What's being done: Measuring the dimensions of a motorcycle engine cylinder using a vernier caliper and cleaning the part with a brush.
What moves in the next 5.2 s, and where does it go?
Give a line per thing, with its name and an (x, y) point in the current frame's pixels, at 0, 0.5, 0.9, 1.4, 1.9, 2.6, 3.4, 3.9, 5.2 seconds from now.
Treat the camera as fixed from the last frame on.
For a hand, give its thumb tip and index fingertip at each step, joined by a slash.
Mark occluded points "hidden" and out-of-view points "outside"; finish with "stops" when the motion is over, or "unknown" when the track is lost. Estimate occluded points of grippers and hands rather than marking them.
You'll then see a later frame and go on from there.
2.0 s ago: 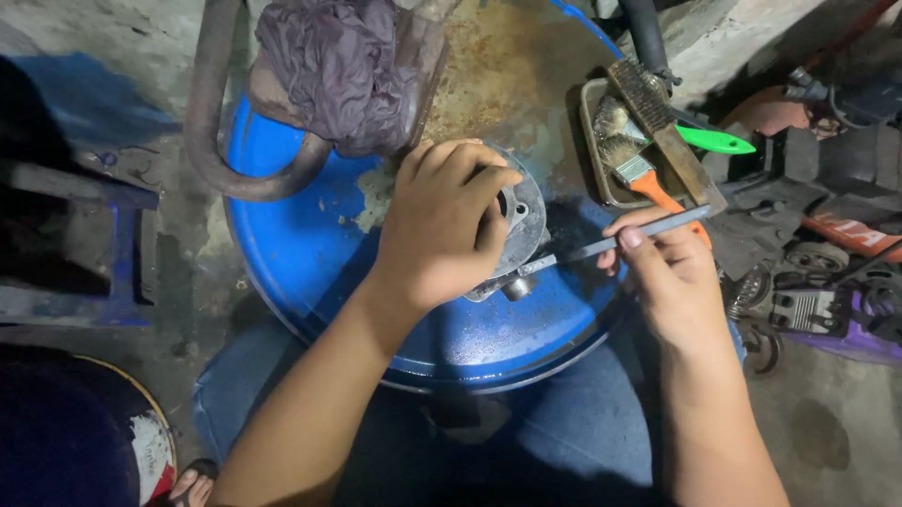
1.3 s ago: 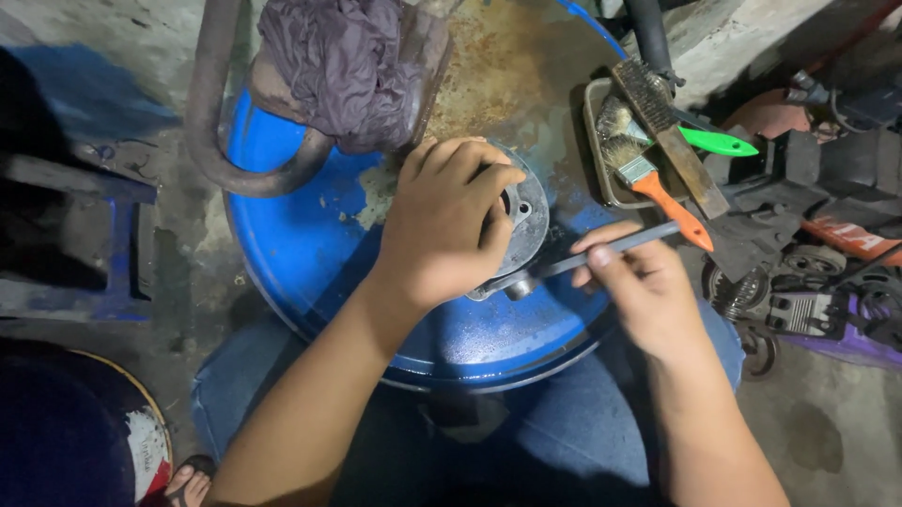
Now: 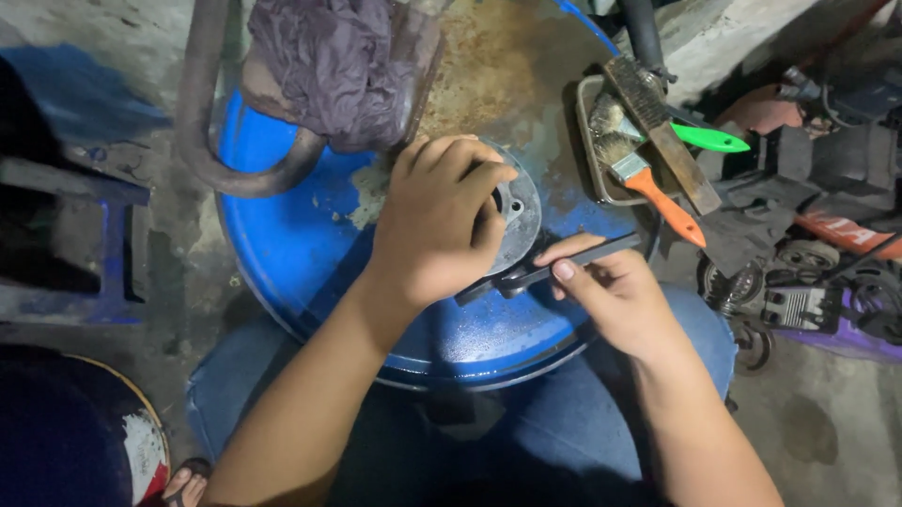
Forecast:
small dark gray long-handled cleaning brush: (550, 270) (573, 258) (540, 280) (568, 267) (580, 258) (587, 246) (582, 244) (575, 254) (630, 216)
left hand: (485, 200)/(511, 178) (483, 203)/(512, 179) (483, 203)/(512, 179) (483, 208)/(510, 179) (481, 208)/(507, 178) (484, 207)/(510, 178) (482, 207)/(509, 179) (482, 206)/(511, 177) (519, 203)/(515, 153)
right hand: (550, 261)/(539, 257) (581, 244)/(565, 239) (543, 275)/(532, 267) (570, 258)/(553, 255) (589, 249)/(573, 246) (599, 232)/(577, 230) (593, 232)/(574, 231) (587, 242)/(569, 241) (644, 207)/(624, 206)

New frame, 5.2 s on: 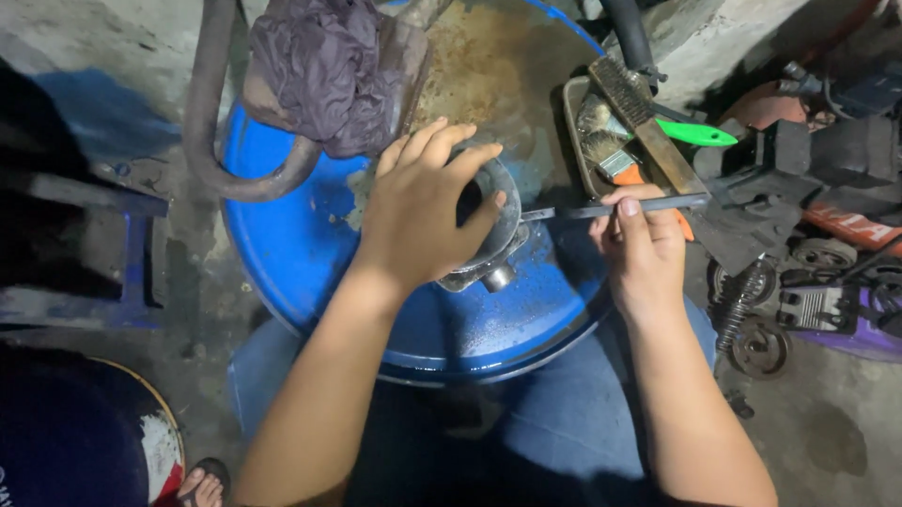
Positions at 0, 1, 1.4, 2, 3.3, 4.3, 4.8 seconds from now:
small dark gray long-handled cleaning brush: (615, 210) (577, 267) (564, 268) (568, 269) (572, 295) (573, 279) (579, 267)
right hand: (627, 200)/(609, 200) (582, 282)/(562, 245) (562, 293)/(552, 244) (554, 278)/(561, 242) (568, 302)/(556, 284) (575, 274)/(556, 258) (589, 252)/(565, 251)

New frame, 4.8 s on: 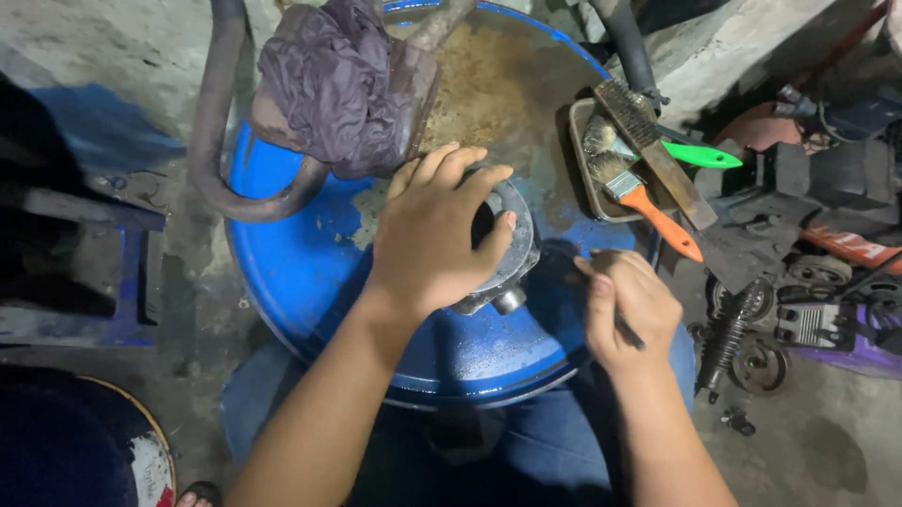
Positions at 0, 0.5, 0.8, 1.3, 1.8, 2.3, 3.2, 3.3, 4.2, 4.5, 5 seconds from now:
small dark gray long-handled cleaning brush: (592, 290) (571, 290) (575, 291) (593, 318) (589, 299) (596, 265) (605, 267) (603, 268) (603, 259) (607, 256) (612, 252)
left hand: (508, 219)/(505, 174) (510, 214)/(507, 172) (511, 216)/(508, 174) (510, 218)/(506, 172) (510, 218)/(507, 173) (509, 217)/(507, 170) (544, 204)/(534, 196) (537, 202)/(535, 194) (525, 199)/(538, 195) (474, 188)/(500, 164) (274, 217)/(282, 195)
right hand: (602, 276)/(576, 274) (573, 284)/(556, 273) (582, 285)/(559, 274) (605, 315)/(568, 298) (594, 298)/(570, 274) (607, 277)/(590, 257) (622, 283)/(603, 252) (619, 287)/(599, 255) (634, 280)/(606, 248) (635, 273)/(608, 246) (642, 267)/(617, 241)

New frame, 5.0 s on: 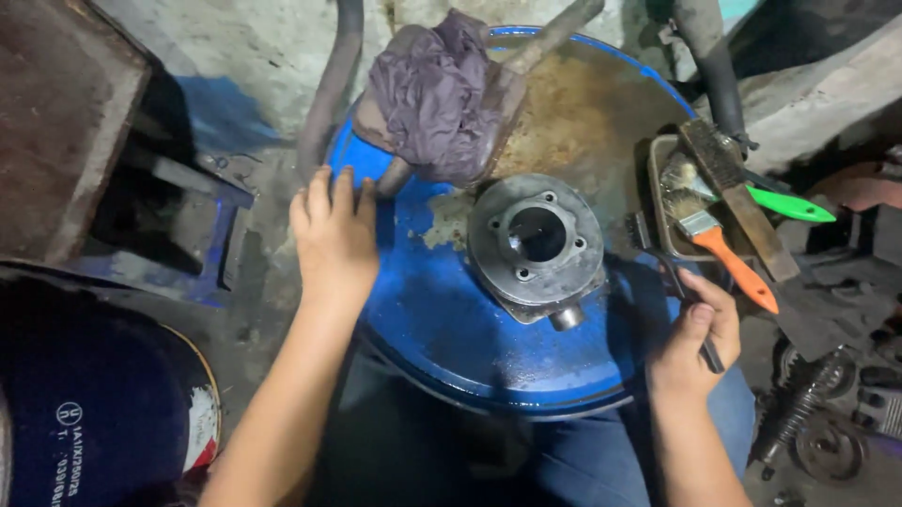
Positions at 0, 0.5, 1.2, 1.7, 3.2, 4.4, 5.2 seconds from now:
small dark gray long-handled cleaning brush: (679, 289) (675, 299) (657, 356) (642, 358) (643, 338) (635, 337) (696, 327)
left hand: (361, 208)/(371, 189) (413, 240)/(411, 236) (625, 183)/(610, 175) (623, 188)/(599, 195) (596, 188)/(589, 201) stops
right hand: (711, 308)/(685, 278) (703, 319)/(675, 286) (667, 356)/(633, 330) (634, 359)/(625, 321) (627, 325)/(625, 299) (619, 321)/(620, 298) (685, 292)/(700, 292)

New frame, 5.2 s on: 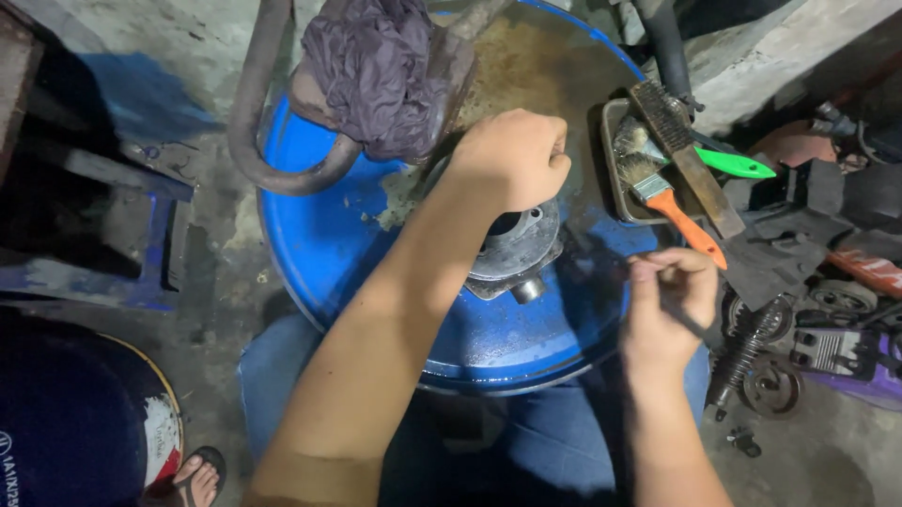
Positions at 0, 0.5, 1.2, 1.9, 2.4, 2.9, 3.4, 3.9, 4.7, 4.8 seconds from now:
small dark gray long-handled cleaning brush: (651, 289) (655, 268) (576, 288) (596, 288) (585, 285) (563, 292) (575, 291) (620, 280) (571, 280) (609, 273)
right hand: (639, 255)/(654, 254) (711, 262)/(677, 253) (615, 273)/(600, 278) (643, 277)/(618, 277) (625, 270)/(597, 268) (603, 277)/(576, 267) (610, 275)/(588, 260) (660, 266)/(662, 234) (614, 261)/(609, 225) (651, 256)/(646, 228)

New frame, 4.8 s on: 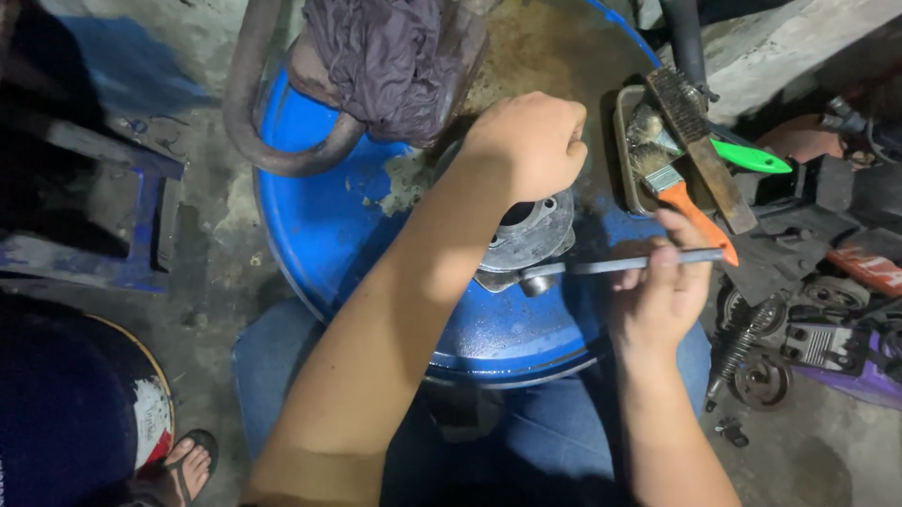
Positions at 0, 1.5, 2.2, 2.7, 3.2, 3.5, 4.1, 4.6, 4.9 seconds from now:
small dark gray long-handled cleaning brush: (620, 265) (619, 263) (620, 265) (590, 282) (561, 287) (580, 284) (583, 284) (615, 283) (615, 277)
right hand: (666, 248)/(661, 219) (669, 245)/(659, 215) (671, 250)/(647, 241) (631, 270)/(614, 252) (591, 273)/(582, 256) (616, 267)/(605, 253) (614, 275)/(595, 259) (654, 268)/(634, 248) (652, 263)/(635, 240)

